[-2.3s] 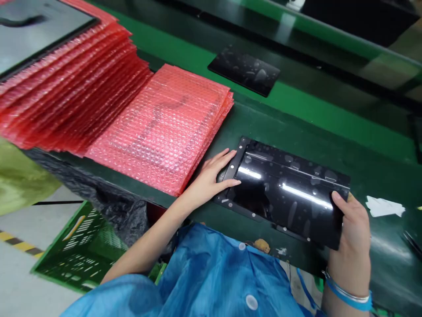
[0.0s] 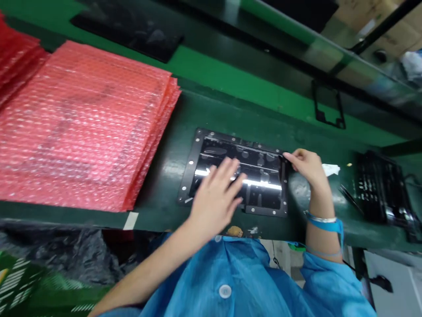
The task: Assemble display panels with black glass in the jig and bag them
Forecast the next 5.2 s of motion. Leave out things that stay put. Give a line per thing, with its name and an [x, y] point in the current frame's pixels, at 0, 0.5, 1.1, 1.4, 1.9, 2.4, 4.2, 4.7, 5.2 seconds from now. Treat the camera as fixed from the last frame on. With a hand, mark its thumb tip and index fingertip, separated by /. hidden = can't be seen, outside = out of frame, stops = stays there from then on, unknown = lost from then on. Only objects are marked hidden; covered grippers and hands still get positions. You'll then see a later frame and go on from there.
black glass display panel: [239, 174] [241, 173] [251, 171] [258, 172] [242, 145] [252, 141] [164, 7] stops
thin black plastic frame: [328, 104] [328, 104] [328, 104] [328, 104] [328, 104] [328, 104] [275, 79] [255, 113] [237, 177]
left hand: [238, 197]/[244, 177] [273, 214]/[274, 197] [260, 150]/[260, 145] [225, 132]/[221, 125] [172, 111]/[173, 128] [172, 107]/[162, 140] unknown
right hand: [282, 152]/[293, 164] [274, 156]/[289, 161] [288, 148]/[286, 157] [299, 144]/[289, 163] [292, 162]/[278, 172] [298, 161]/[281, 171] [258, 81]/[265, 82] [277, 159]/[275, 142] [275, 207]/[267, 205]

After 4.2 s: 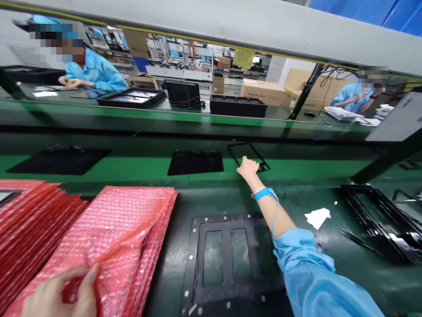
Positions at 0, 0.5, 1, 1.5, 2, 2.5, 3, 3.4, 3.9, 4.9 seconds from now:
black glass display panel: hidden [101, 262] [101, 262] [121, 248] [89, 267] [221, 258] [219, 241] [232, 245] [285, 214] [257, 255]
thin black plastic frame: [248, 157] [238, 196] [243, 260] [243, 261] [243, 267] [281, 253] [281, 253] [281, 253] [281, 253] hidden
right hand: [236, 163]/[242, 161] [268, 230]/[261, 214] [291, 286]/[282, 286] [280, 281]/[272, 269] [260, 272]/[253, 273] [261, 244]/[256, 239] [308, 240]/[309, 243] [310, 254]/[311, 240] [303, 241]/[294, 226] [282, 241]/[283, 232]

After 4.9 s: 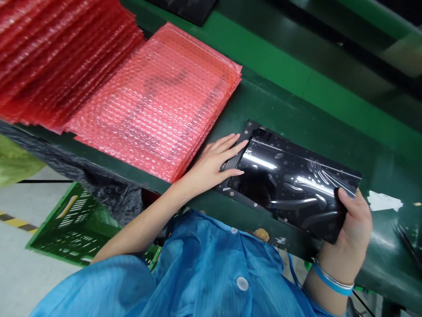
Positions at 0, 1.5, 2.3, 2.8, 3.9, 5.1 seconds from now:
black glass display panel: [297, 183] [286, 181] [264, 171] [262, 163] [263, 140] [306, 78]
left hand: [246, 174]/[248, 142] [241, 173]/[249, 155] [306, 233]/[311, 215] [305, 165]/[305, 152] [247, 89]/[247, 106] [251, 96]/[255, 98]
right hand: [337, 189]/[338, 182] [330, 179]/[328, 183] [314, 168]/[332, 176] [332, 160]/[329, 170] [358, 172]/[329, 177] [348, 87]/[341, 90]

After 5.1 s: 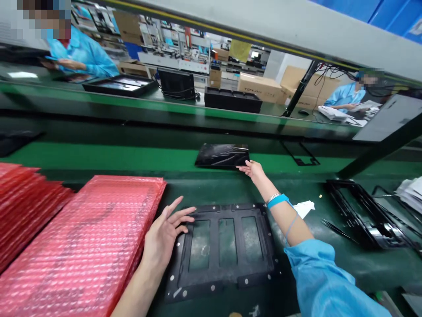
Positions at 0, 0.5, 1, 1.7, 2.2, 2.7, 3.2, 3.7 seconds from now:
black glass display panel: [223, 157] [211, 156] stops
black glass display panel: hidden hidden hidden hidden [96, 242] [96, 242] [109, 234] [125, 229]
thin black plastic frame: [300, 153] [294, 149] [283, 151] [231, 246] stops
pink bubble wrap sheet: [82, 247] [82, 247] [82, 247] [88, 250] outside hidden hidden hidden
left hand: [172, 206]/[181, 199] [195, 213]/[195, 213] [199, 211]/[201, 214] [102, 249]/[91, 247] outside unknown
right hand: [241, 159]/[241, 159] [288, 163]/[290, 158] [280, 166]/[283, 154] [279, 272]/[263, 268] [265, 270]/[253, 256] [276, 212]/[272, 212] [279, 213]/[274, 212] [275, 217]/[270, 215]

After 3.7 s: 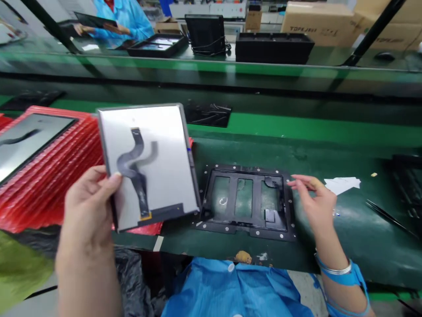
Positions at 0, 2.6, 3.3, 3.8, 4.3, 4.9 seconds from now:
black glass display panel: [149, 166] [297, 174] [259, 200] [259, 200] [254, 199] [253, 200]
pink bubble wrap sheet: [148, 229] [158, 184] [147, 182] stops
left hand: [126, 179]/[113, 172] [142, 170]/[129, 169] [198, 209]/[202, 191] [204, 210]/[205, 190] [205, 211]/[212, 196] [211, 213]/[213, 196]
right hand: [296, 183]/[290, 180] [324, 180]/[320, 175] [279, 191]/[283, 186] [275, 192]/[284, 189] stops

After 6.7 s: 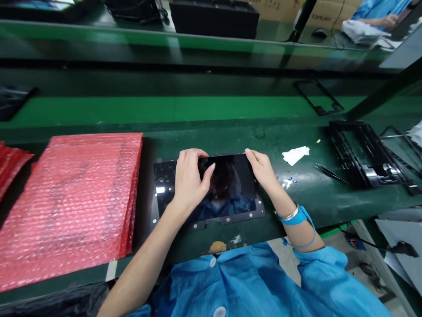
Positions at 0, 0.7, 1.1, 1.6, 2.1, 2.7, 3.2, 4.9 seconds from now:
black glass display panel: [208, 188] [189, 169] [189, 168] [186, 170] [213, 145] [181, 136] [176, 85] [176, 85]
thin black plastic frame: [318, 97] [318, 97] [318, 97] [318, 97] [318, 97] [318, 97] [318, 97] [207, 198]
left hand: [212, 164]/[209, 159] [123, 164]/[134, 171] [130, 164]/[135, 175] [116, 170]/[126, 188] [189, 186]/[189, 185] [159, 175]/[163, 169] [155, 175]/[175, 181] unknown
right hand: [245, 149]/[248, 164] [246, 155]/[242, 170] [241, 158]/[241, 174] [241, 163]/[238, 169] [268, 148]/[264, 157] [234, 120]/[236, 130] unknown

